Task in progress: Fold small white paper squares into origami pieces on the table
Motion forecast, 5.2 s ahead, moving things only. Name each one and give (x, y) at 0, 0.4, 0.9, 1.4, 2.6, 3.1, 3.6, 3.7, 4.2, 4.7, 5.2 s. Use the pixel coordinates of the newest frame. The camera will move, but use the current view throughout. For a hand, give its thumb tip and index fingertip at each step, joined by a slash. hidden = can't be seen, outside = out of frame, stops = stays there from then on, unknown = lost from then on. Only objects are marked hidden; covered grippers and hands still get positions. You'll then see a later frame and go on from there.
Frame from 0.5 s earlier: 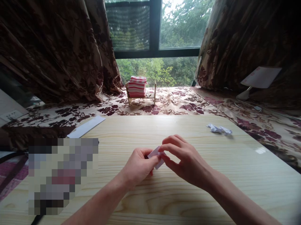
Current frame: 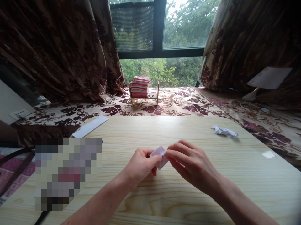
left hand: (164, 159)/(162, 167) (165, 161)/(165, 165) (164, 157)/(163, 164) (164, 150)/(164, 161) (168, 157)/(165, 167) (168, 155)/(169, 165) (167, 153)/(166, 164) (167, 153)/(167, 164) (166, 151)/(168, 160) (161, 146)/(161, 147) (160, 146)/(161, 148)
right hand: (170, 156)/(165, 159) (172, 156)/(165, 159) (171, 158)/(165, 161) (172, 153)/(168, 153) (170, 153)/(171, 157) (171, 154)/(171, 158) (173, 149)/(171, 154) (171, 151)/(169, 155) (170, 149)/(172, 157) (165, 156)/(164, 161) (166, 155)/(164, 156)

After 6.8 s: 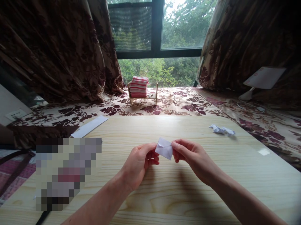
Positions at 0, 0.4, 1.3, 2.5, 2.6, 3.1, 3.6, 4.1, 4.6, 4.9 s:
left hand: (158, 144)/(160, 152) (161, 147)/(163, 149) (160, 147)/(160, 152) (166, 152)/(162, 138) (162, 149)/(157, 135) (163, 149)/(165, 146) (162, 146)/(165, 148) (165, 152)/(168, 154) (162, 149)/(166, 153) (161, 151)/(164, 147)
right hand: (171, 143)/(171, 153) (170, 145)/(168, 149) (169, 147)/(168, 154) (169, 148)/(175, 159) (170, 148)/(176, 159) (168, 150)/(175, 161) (167, 148)/(168, 159) (170, 147)/(168, 147) (169, 149)/(162, 149) (168, 151)/(166, 145)

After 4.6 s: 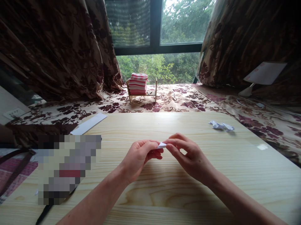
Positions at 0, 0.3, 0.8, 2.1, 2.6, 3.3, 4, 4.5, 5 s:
small folded white paper square: (161, 146) (161, 144) (160, 143) (161, 151) (160, 156) (162, 153) (163, 154) (170, 156) (162, 143)
left hand: (160, 145)/(165, 149) (160, 146)/(163, 142) (153, 139)/(153, 137) (161, 143)/(164, 151) (160, 144)/(164, 154) (162, 149)/(168, 146) (164, 147)/(167, 155) (165, 151)/(164, 159) (158, 142)/(158, 149)
right hand: (168, 145)/(161, 145) (167, 147)/(165, 140) (169, 151)/(164, 150) (165, 147)/(162, 144) (167, 152)/(155, 150) (166, 145)/(164, 151) (166, 144)/(167, 154) (169, 138)/(173, 153) (165, 142)/(168, 155)

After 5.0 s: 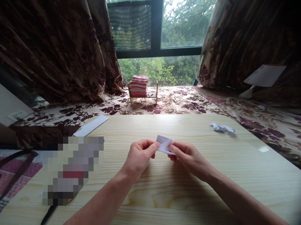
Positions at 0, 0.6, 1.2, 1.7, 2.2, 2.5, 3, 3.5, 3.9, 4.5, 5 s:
small folded white paper square: (165, 145) (162, 144) (165, 147) (166, 147) (164, 150) (161, 151) (159, 146) (159, 148) (158, 160) (160, 160) (162, 164)
left hand: (161, 143)/(160, 150) (159, 142)/(159, 147) (170, 152)/(173, 145) (164, 149)/(168, 143) (160, 144)/(165, 140) (158, 144)/(162, 143) (157, 139)/(160, 142) (156, 140)/(160, 145) (155, 147)/(156, 155) (158, 146)/(159, 151) (156, 149)/(157, 153)
right hand: (167, 144)/(170, 157) (172, 143)/(170, 148) (170, 148)/(164, 140) (172, 140)/(167, 144) (169, 143)/(163, 140) (166, 150)/(161, 141) (168, 152)/(162, 148) (167, 155)/(161, 156) (171, 173)/(166, 178) (167, 146)/(166, 132) (165, 154)/(168, 157)

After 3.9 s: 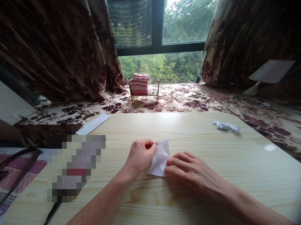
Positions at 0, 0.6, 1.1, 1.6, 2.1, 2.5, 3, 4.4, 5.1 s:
small folded white paper square: (160, 158) (162, 158) (164, 162) (166, 163) (167, 164) (166, 163) (163, 162) (163, 166) (162, 166)
left hand: (157, 145)/(158, 154) (160, 144)/(161, 149) (157, 147)/(159, 152) (157, 152)/(159, 154) (160, 152)/(163, 149) (159, 150)/(161, 154) (157, 152)/(158, 157) (157, 156)/(160, 159) (156, 155)/(156, 160)
right hand: (173, 172)/(168, 176) (169, 145)/(168, 130) (167, 152)/(170, 156) (170, 153)/(175, 159) (169, 153)/(176, 158) (169, 152)/(176, 158) (170, 155)/(174, 158) (168, 156)/(168, 159) (168, 156)/(169, 161)

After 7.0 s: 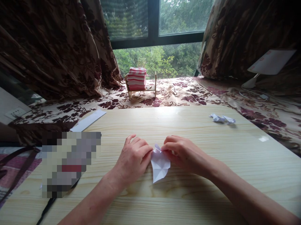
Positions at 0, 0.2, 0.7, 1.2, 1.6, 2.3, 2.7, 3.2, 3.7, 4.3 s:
left hand: (152, 151)/(155, 154) (154, 153)/(155, 154) (154, 153)/(155, 156) (154, 156)/(158, 156) (155, 157)/(158, 155) (154, 156)/(156, 157) (154, 155)/(157, 157) (156, 157)/(156, 158) stops
right hand: (165, 152)/(162, 156) (165, 152)/(162, 156) (165, 154)/(161, 158) (167, 154)/(160, 159) (166, 152)/(160, 157) (163, 156)/(159, 154) (164, 154)/(162, 155) (160, 159)/(166, 159) (161, 157)/(166, 157) (165, 156)/(164, 152)

